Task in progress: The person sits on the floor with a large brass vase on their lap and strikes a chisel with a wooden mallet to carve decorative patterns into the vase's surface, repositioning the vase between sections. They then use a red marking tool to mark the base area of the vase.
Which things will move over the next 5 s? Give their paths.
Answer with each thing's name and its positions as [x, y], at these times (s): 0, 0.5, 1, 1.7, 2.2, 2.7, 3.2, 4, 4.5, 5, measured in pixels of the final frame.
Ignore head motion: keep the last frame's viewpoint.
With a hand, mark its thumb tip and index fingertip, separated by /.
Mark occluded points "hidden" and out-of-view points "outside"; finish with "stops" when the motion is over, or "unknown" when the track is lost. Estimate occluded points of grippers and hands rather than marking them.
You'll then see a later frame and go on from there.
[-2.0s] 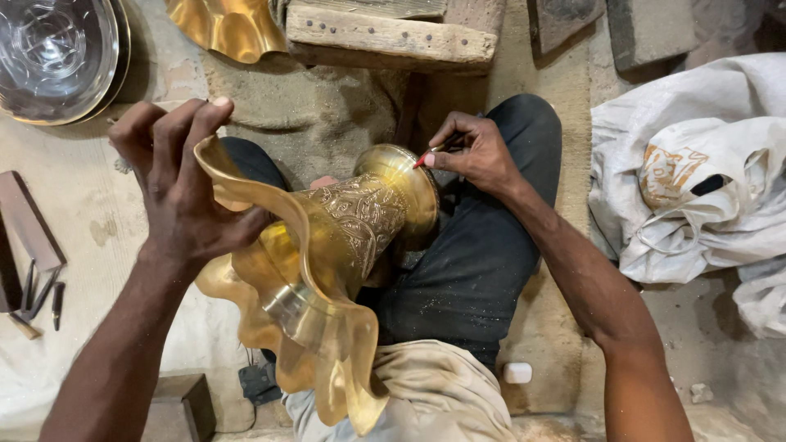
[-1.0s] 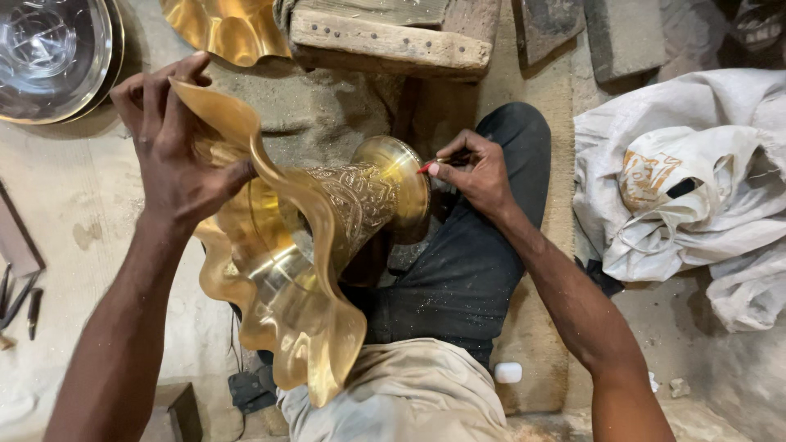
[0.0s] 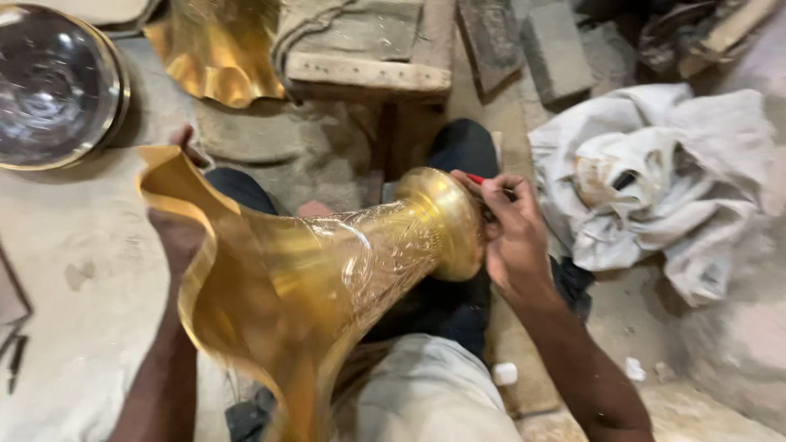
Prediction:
engraved brass vase with fluted rim: [325, 270] [357, 304] [370, 298] [382, 288] [385, 285] [385, 279] [393, 266] [347, 264] [336, 268] [319, 268]
red-tipped marking tool: [494, 188] [500, 225] [490, 206] [478, 193] [487, 197] [502, 212] [508, 220] [512, 231] [510, 237] [505, 245]
left hand: [237, 217]/[190, 151] [312, 282]/[222, 222] [360, 313]/[350, 325] [374, 341]/[356, 355] [364, 293]/[343, 304] [362, 265]/[338, 242] [373, 257]/[348, 206] [315, 232]/[271, 126] [290, 219]/[214, 144] [263, 194]/[245, 183]
right hand: [493, 188]/[496, 185] [496, 224]/[497, 227] [479, 222]/[485, 207] [462, 217]/[468, 201] [472, 218]/[477, 205] [486, 223]/[491, 212] [492, 231]/[501, 220] [494, 239]/[504, 230] [493, 246]/[505, 238] [487, 249]/[499, 245]

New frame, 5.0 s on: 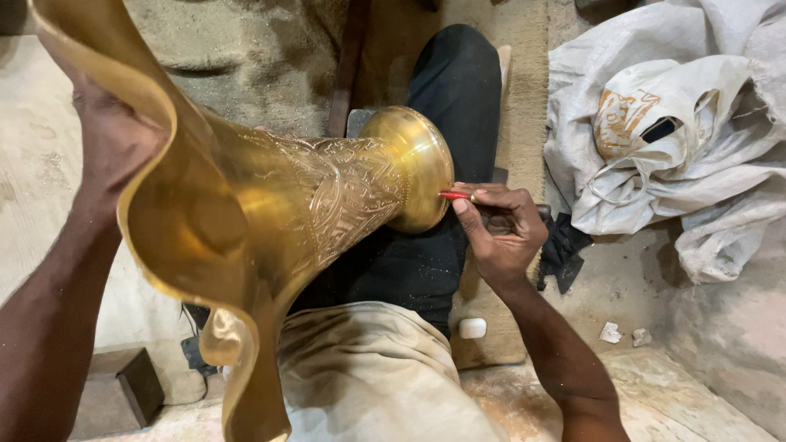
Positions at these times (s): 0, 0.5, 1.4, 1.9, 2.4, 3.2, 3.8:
engraved brass vase with fluted rim: [264, 206] [256, 192] [265, 172] [279, 171] [271, 160] [275, 166] [272, 190]
red-tipped marking tool: [486, 200] [477, 208] [482, 164] [480, 193] [483, 168] [394, 338] outside
left hand: [179, 110]/[157, 93] [182, 118]/[168, 92] [196, 110]/[139, 66] [217, 104]/[145, 54] [183, 86]/[168, 52] [208, 138]/[110, 85] [133, 219]/[98, 169]
right hand: [463, 203]/[479, 199] [452, 206]/[468, 205] [459, 162]/[473, 159] [460, 189]/[473, 189] [465, 167]/[478, 168] [385, 328]/[383, 318] outside

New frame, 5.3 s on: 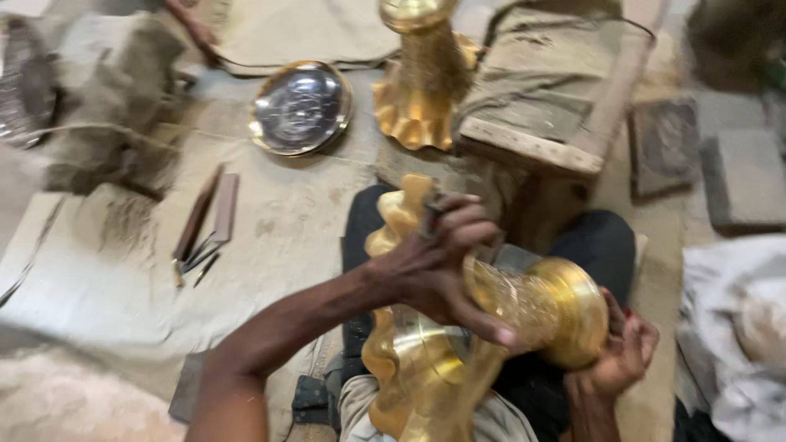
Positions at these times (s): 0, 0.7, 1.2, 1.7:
engraved brass vase with fluted rim: [473, 313] [496, 316] [498, 315] [501, 306]
red-tipped marking tool: [630, 325] [651, 327] [641, 307] [641, 311]
left hand: [486, 344]/[480, 228] [441, 368]/[457, 264] [445, 345]/[456, 263] [448, 333]/[457, 231]
right hand: [638, 320]/[623, 308] [628, 331]/[637, 323] [612, 311]/[625, 304] [616, 316]/[629, 312]

